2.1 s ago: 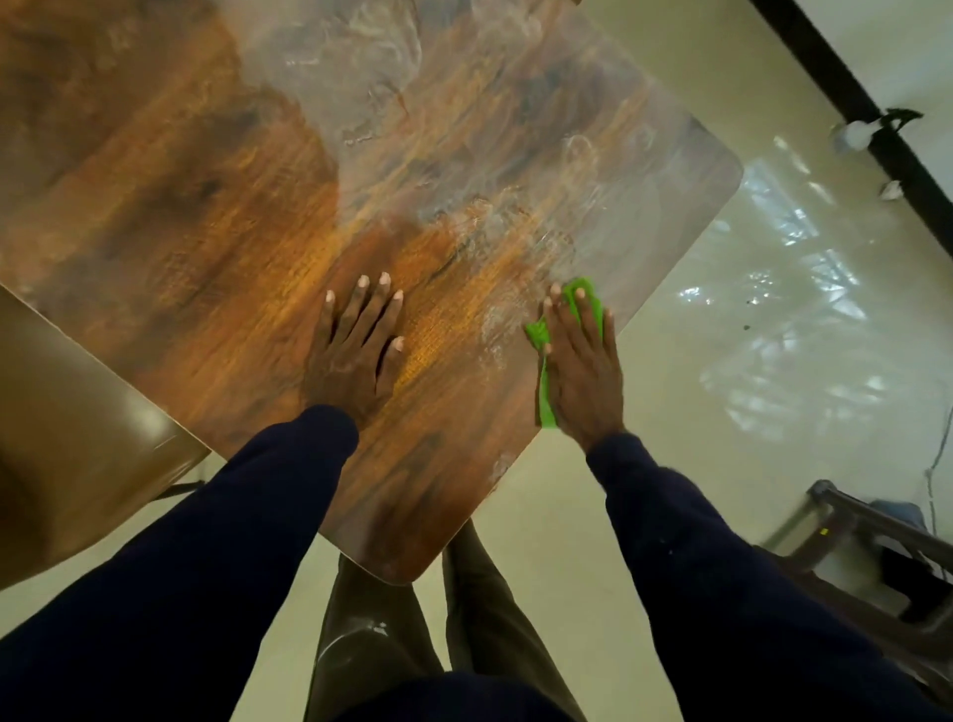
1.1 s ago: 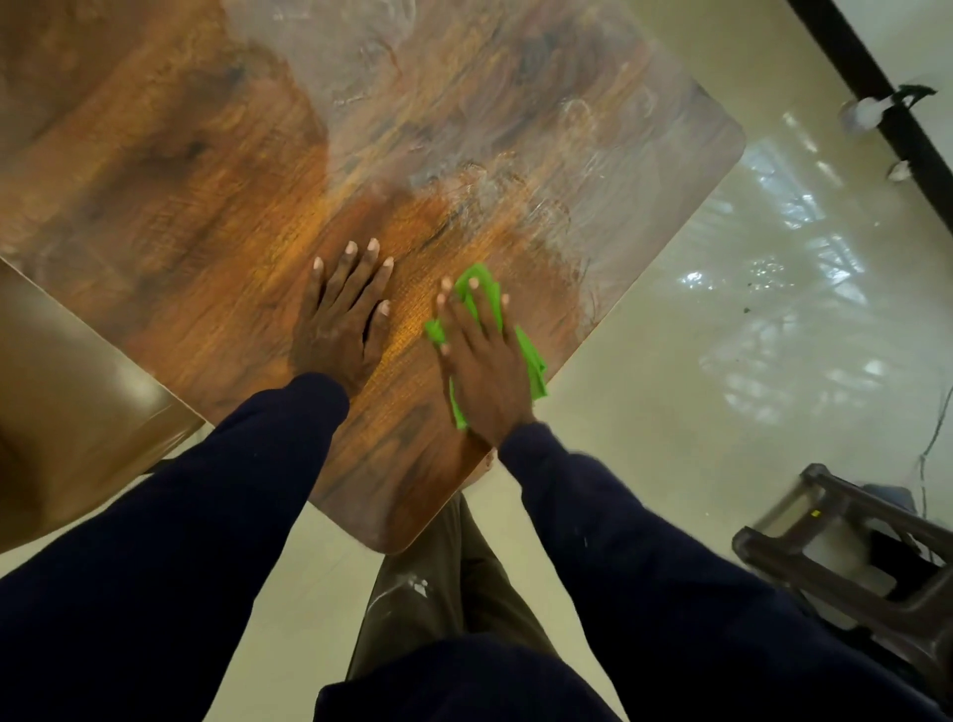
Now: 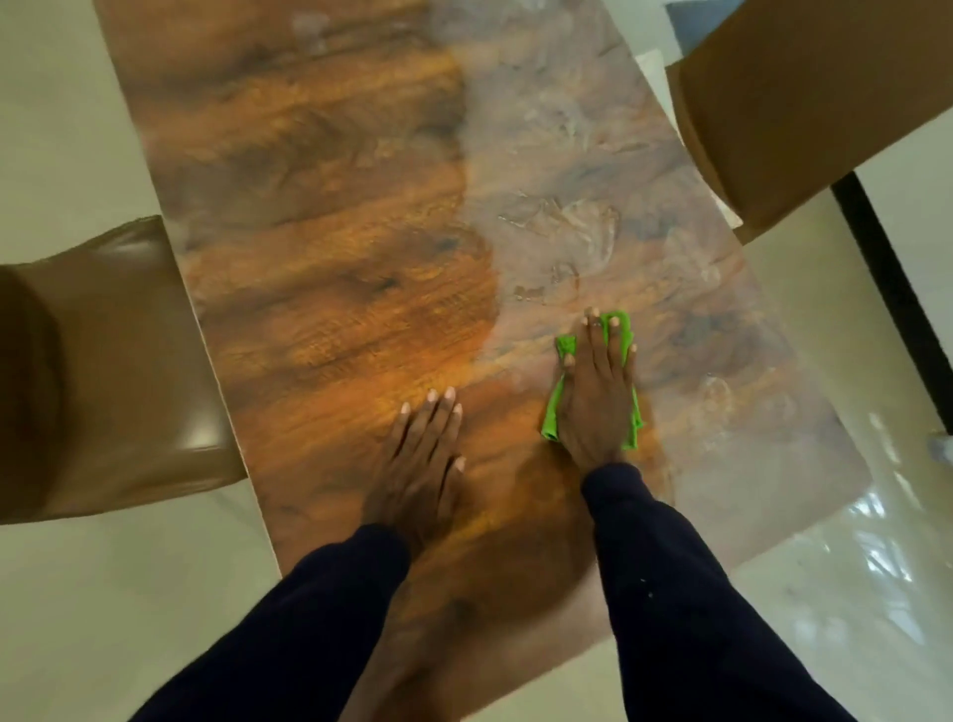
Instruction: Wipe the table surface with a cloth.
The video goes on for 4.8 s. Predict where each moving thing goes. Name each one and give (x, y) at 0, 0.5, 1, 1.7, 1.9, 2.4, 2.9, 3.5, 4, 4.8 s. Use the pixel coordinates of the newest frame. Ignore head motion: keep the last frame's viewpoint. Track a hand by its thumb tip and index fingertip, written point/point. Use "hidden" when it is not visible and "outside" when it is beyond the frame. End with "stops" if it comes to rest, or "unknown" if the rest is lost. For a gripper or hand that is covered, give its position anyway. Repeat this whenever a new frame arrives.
green cleaning cloth: (594, 380) (574, 395) (553, 409) (633, 514) (675, 426) (716, 547) (669, 498) (670, 477) (730, 476) (755, 425)

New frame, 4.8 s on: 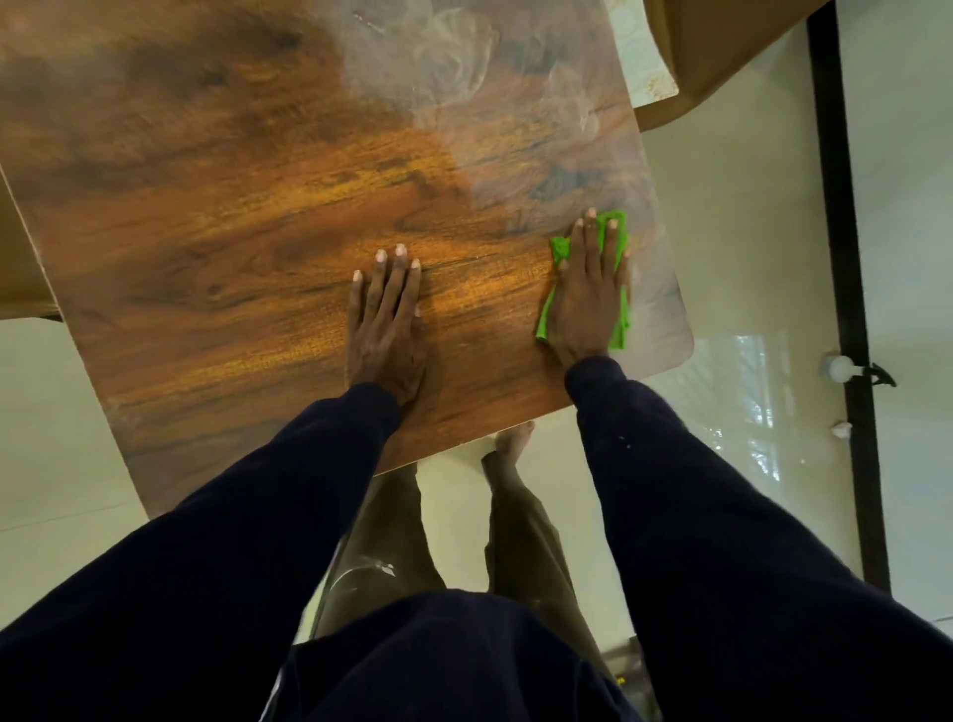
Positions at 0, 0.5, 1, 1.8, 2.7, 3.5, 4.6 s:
green cleaning cloth: (587, 281) (662, 302) (651, 339) (650, 295) (587, 229) (522, 222) (592, 116)
left hand: (407, 307)/(401, 264) (516, 283)/(504, 240) (517, 283)/(506, 238) (513, 283)/(502, 239) (507, 280)/(491, 235) (492, 273)/(458, 236) (462, 235)/(422, 213)
right hand: (565, 264)/(580, 229) (646, 282)/(648, 247) (615, 341)/(619, 295) (606, 292)/(615, 253) (559, 223)/(555, 181) (496, 235)/(469, 189) (559, 116)/(535, 77)

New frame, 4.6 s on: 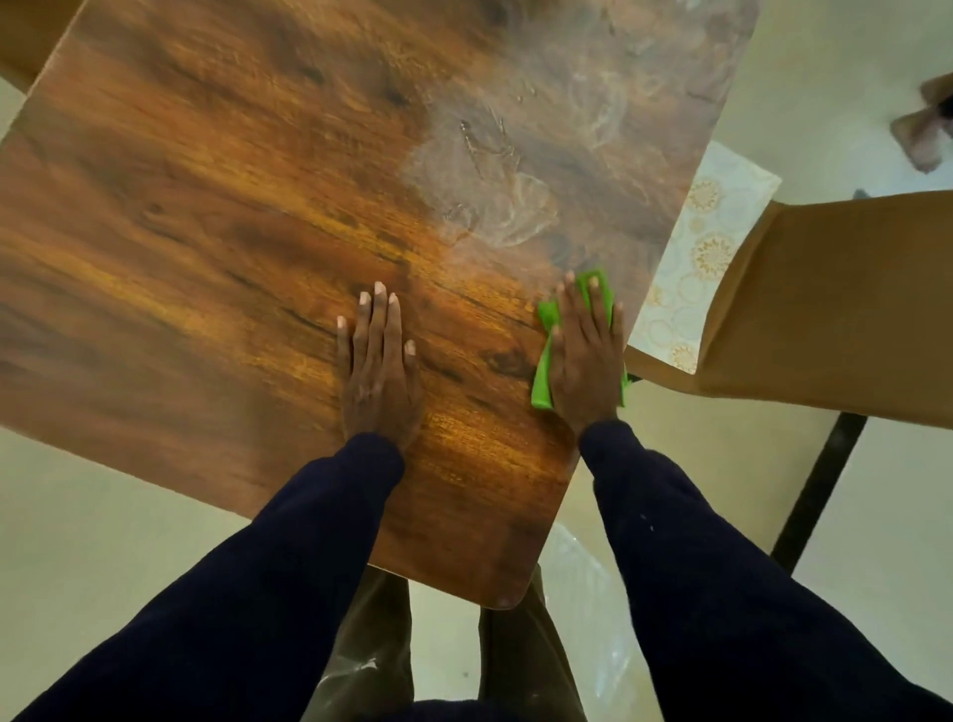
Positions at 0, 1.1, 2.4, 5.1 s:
green cleaning cloth: (581, 342) (529, 339) (497, 261) hidden
left hand: (399, 342)/(381, 299) (393, 337)/(365, 293) (397, 287)/(370, 245) unknown
right hand: (555, 321)/(560, 278) (502, 353)/(466, 318) (482, 279)/(448, 241) unknown

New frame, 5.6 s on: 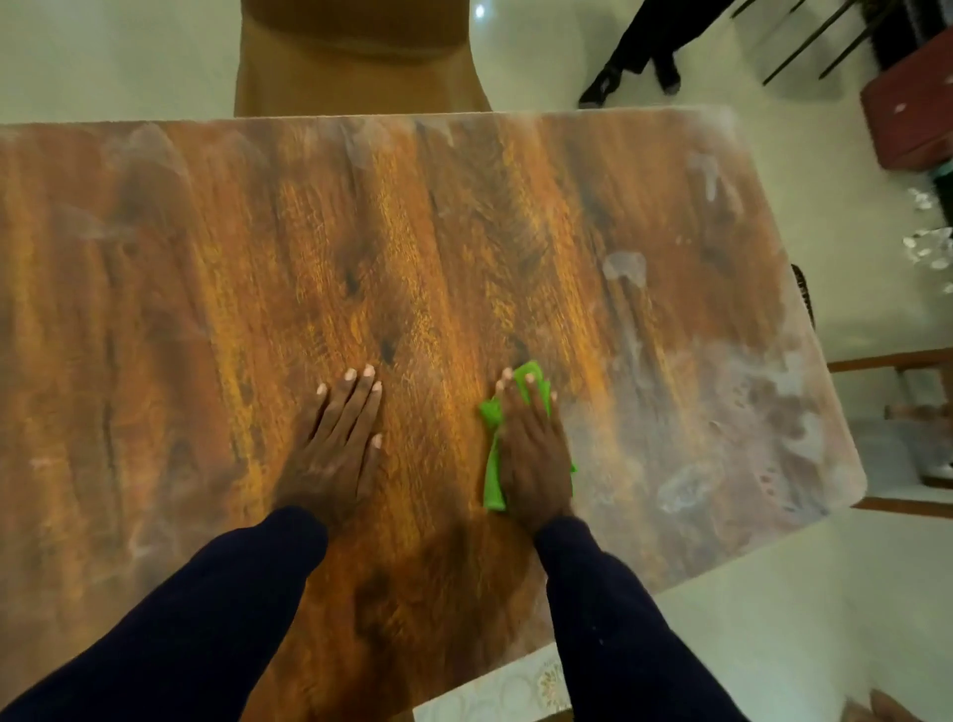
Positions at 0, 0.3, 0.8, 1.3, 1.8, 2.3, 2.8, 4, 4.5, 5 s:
green cleaning cloth: (527, 436) (449, 394) (524, 409) (526, 592) (587, 417) (602, 457) (531, 414) (621, 529) (654, 356) (645, 438)
left hand: (368, 432)/(364, 382) (370, 433)/(364, 383) (366, 430)/(363, 381) (432, 422)/(439, 379) (470, 404)/(475, 361) (471, 404)/(476, 359) (476, 407)/(480, 364) (542, 415)/(551, 374) (540, 415)/(549, 373) (540, 408)/(540, 364)
right hand: (502, 416)/(505, 378) (420, 385)/(427, 340) (503, 395)/(509, 356) (508, 578)/(521, 530) (570, 404)/(591, 371) (586, 441)/(599, 403) (503, 421)/(517, 373) (609, 515)/(628, 474) (642, 341)/(656, 310) (628, 419)/(630, 380)

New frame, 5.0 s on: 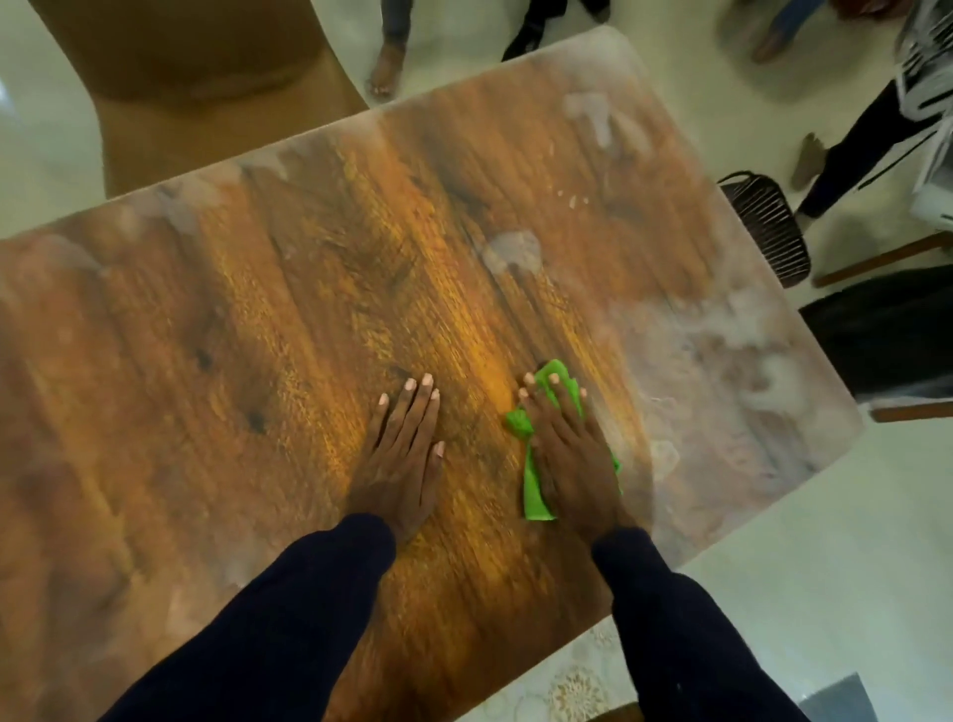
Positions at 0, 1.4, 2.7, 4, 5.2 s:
green cleaning cloth: (560, 442) (519, 613) outside outside (647, 470)
left hand: (431, 439)/(424, 390) (425, 455)/(432, 412) outside outside (569, 533)/(550, 498)
right hand: (536, 425)/(533, 380) (501, 602)/(513, 551) outside outside/(951, 634) (616, 499)/(594, 448)

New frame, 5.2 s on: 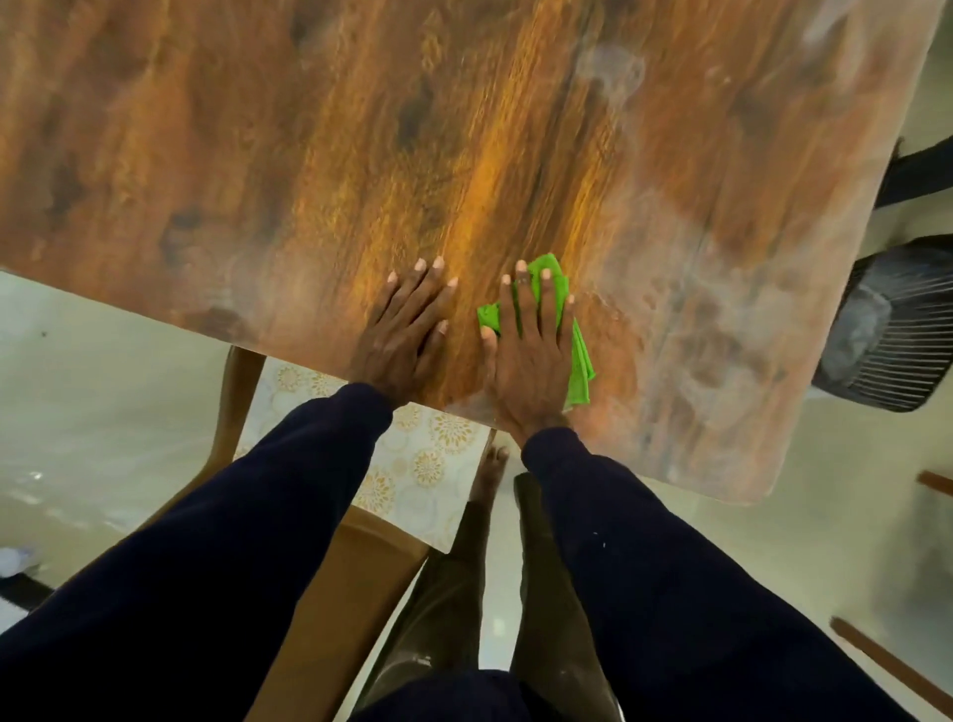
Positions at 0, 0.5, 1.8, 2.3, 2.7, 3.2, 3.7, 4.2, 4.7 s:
green cleaning cloth: (538, 332) (590, 359) (643, 399) (686, 441) (690, 330) (775, 405) (691, 435) (713, 333) (777, 345)
left hand: (437, 317)/(446, 275) (436, 313)/(441, 273) (430, 314)/(432, 271) (559, 332)/(557, 290) stops
right hand: (491, 323)/(515, 278) (558, 342)/(572, 298) (621, 374)/(634, 331) (656, 430)/(661, 383) (660, 317)/(671, 273) (747, 382)/(748, 338) (648, 453)/(646, 394) (666, 341)/(673, 291) (755, 326)/(750, 285)

